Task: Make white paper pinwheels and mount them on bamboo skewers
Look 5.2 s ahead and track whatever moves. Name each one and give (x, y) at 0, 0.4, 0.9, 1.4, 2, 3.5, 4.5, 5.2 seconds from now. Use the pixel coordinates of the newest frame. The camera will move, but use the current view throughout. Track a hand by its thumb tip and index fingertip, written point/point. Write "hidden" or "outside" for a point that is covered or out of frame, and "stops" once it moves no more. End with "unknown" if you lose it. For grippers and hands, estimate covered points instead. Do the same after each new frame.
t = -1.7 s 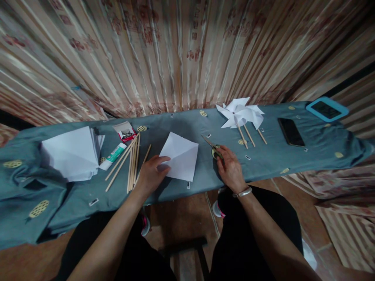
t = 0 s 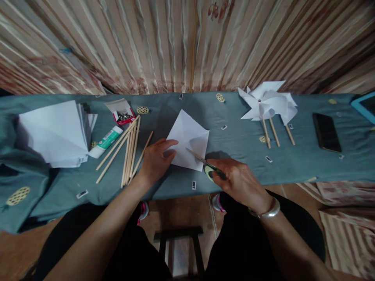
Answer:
creased white paper square: (187, 141) (180, 131) (166, 116) (174, 121) (175, 123) (181, 130) (181, 129) (185, 133)
scissors with light green handles: (206, 164) (223, 161) (212, 168) stops
left hand: (173, 151)/(178, 144) (167, 146)/(169, 133) (156, 136)/(150, 119) (162, 140)/(160, 123) (162, 141)/(160, 124) (168, 146)/(166, 129) (168, 146)/(166, 129) (174, 150)/(171, 133)
right hand: (214, 172)/(205, 162) (226, 173)/(219, 160) (214, 175)/(201, 169) (210, 177)/(197, 170) (206, 179)/(197, 171) (204, 181)/(197, 172) (204, 178)/(196, 170) (207, 176)/(201, 172)

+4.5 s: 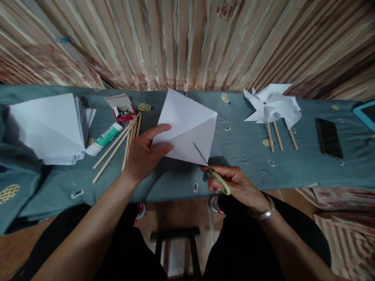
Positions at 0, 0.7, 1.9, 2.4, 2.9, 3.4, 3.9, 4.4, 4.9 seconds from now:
creased white paper square: (185, 129) (189, 134) (189, 133) (189, 134) (189, 134) (190, 135) (190, 135) (189, 135) (187, 137)
scissors with light green handles: (211, 170) (213, 170) (212, 170) (212, 169) (212, 169) (212, 169) (212, 169) (212, 171) (258, 154)
left hand: (171, 146)/(170, 129) (177, 150)/(174, 132) (178, 151)/(175, 133) (179, 152)/(177, 134) (179, 151)/(176, 133) (179, 152)/(177, 134) (179, 152)/(176, 133) (178, 151)/(175, 133) (173, 150)/(168, 124)
right hand: (208, 182)/(199, 172) (212, 180)/(205, 174) (212, 180)/(203, 173) (210, 178)/(203, 173) (210, 180)/(202, 173) (209, 178)/(201, 173) (209, 180)/(200, 173) (209, 180)/(200, 174) (254, 165)/(241, 155)

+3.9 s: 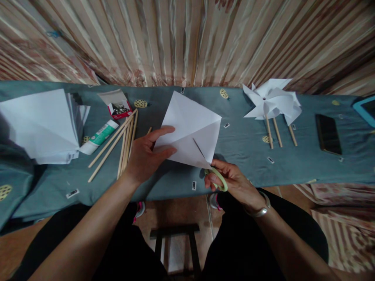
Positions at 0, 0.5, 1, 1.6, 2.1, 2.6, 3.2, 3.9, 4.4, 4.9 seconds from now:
creased white paper square: (187, 132) (187, 132) (185, 134) (203, 162) (207, 125) (184, 120) (192, 123) stops
scissors with light green handles: (210, 166) (210, 168) (258, 151) (235, 149) (244, 132) (236, 160) (219, 180) stops
left hand: (176, 150)/(173, 131) (175, 149)/(172, 130) (170, 148)/(164, 121) (188, 158)/(176, 125) (221, 175)/(209, 147) (192, 136)/(184, 127) (196, 140)/(190, 143) (197, 142)/(191, 137) (196, 142)/(190, 137) (195, 142)/(190, 141)
right hand: (207, 178)/(199, 171) (207, 178)/(198, 171) (252, 162)/(240, 152) (226, 160)/(226, 149) (229, 142)/(232, 133) (228, 170)/(219, 164) (215, 195)/(208, 187) (214, 195)/(208, 187) stops

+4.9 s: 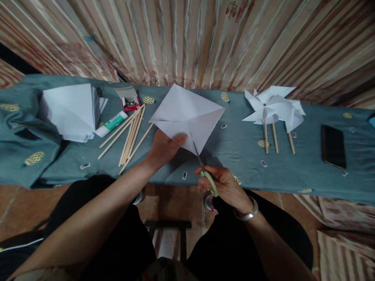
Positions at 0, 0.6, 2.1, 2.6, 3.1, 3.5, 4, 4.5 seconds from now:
creased white paper square: (187, 119) (187, 119) (192, 124) (191, 124) (194, 128) (193, 128) (195, 130) (197, 132)
left hand: (187, 135)/(184, 134) (187, 135)/(183, 130) (191, 140)/(187, 133) (191, 141)/(186, 132) (193, 145)/(188, 138) (193, 145)/(188, 136) (195, 149)/(190, 141) (196, 149)/(191, 142)

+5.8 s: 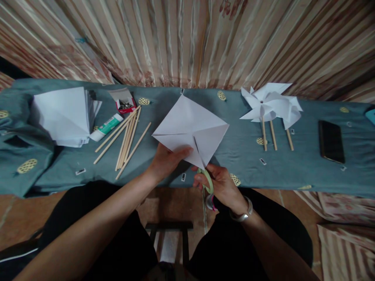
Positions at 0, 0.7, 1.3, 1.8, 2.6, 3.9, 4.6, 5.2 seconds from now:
creased white paper square: (191, 131) (190, 130) (176, 121) (197, 148) (191, 153) (167, 119) (159, 111) (163, 114)
scissors with light green handles: (203, 167) (203, 167) (214, 174) (245, 143) (226, 141) (211, 143) (191, 171) (190, 169)
left hand: (193, 148)/(186, 142) (192, 148)/(186, 143) (182, 136)/(175, 128) (189, 159)/(186, 149) (182, 162)/(180, 159) (160, 124)/(159, 116) (150, 117)/(156, 113) (153, 121)/(159, 118)
right hand: (191, 176)/(192, 173) (190, 176)/(192, 174) (211, 186)/(208, 184) (233, 148)/(230, 145) (209, 153)/(213, 145) (200, 146)/(196, 146) (183, 181)/(182, 178) (181, 178)/(181, 177)

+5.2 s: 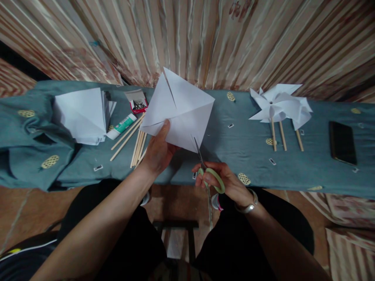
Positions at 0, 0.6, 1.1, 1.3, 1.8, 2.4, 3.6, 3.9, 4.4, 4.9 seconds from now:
creased white paper square: (178, 113) (178, 114) (177, 112) (177, 113) (176, 112) (182, 117) (186, 120) (186, 119) (190, 123) (191, 123)
left hand: (168, 120)/(174, 117) (170, 119)/(173, 116) (169, 118)/(172, 116) (168, 118)/(172, 114) (168, 117)/(171, 114) (172, 122)/(176, 117) (177, 124)/(180, 124) (178, 124)/(180, 124) (180, 127)/(184, 129) (179, 128)/(184, 130)

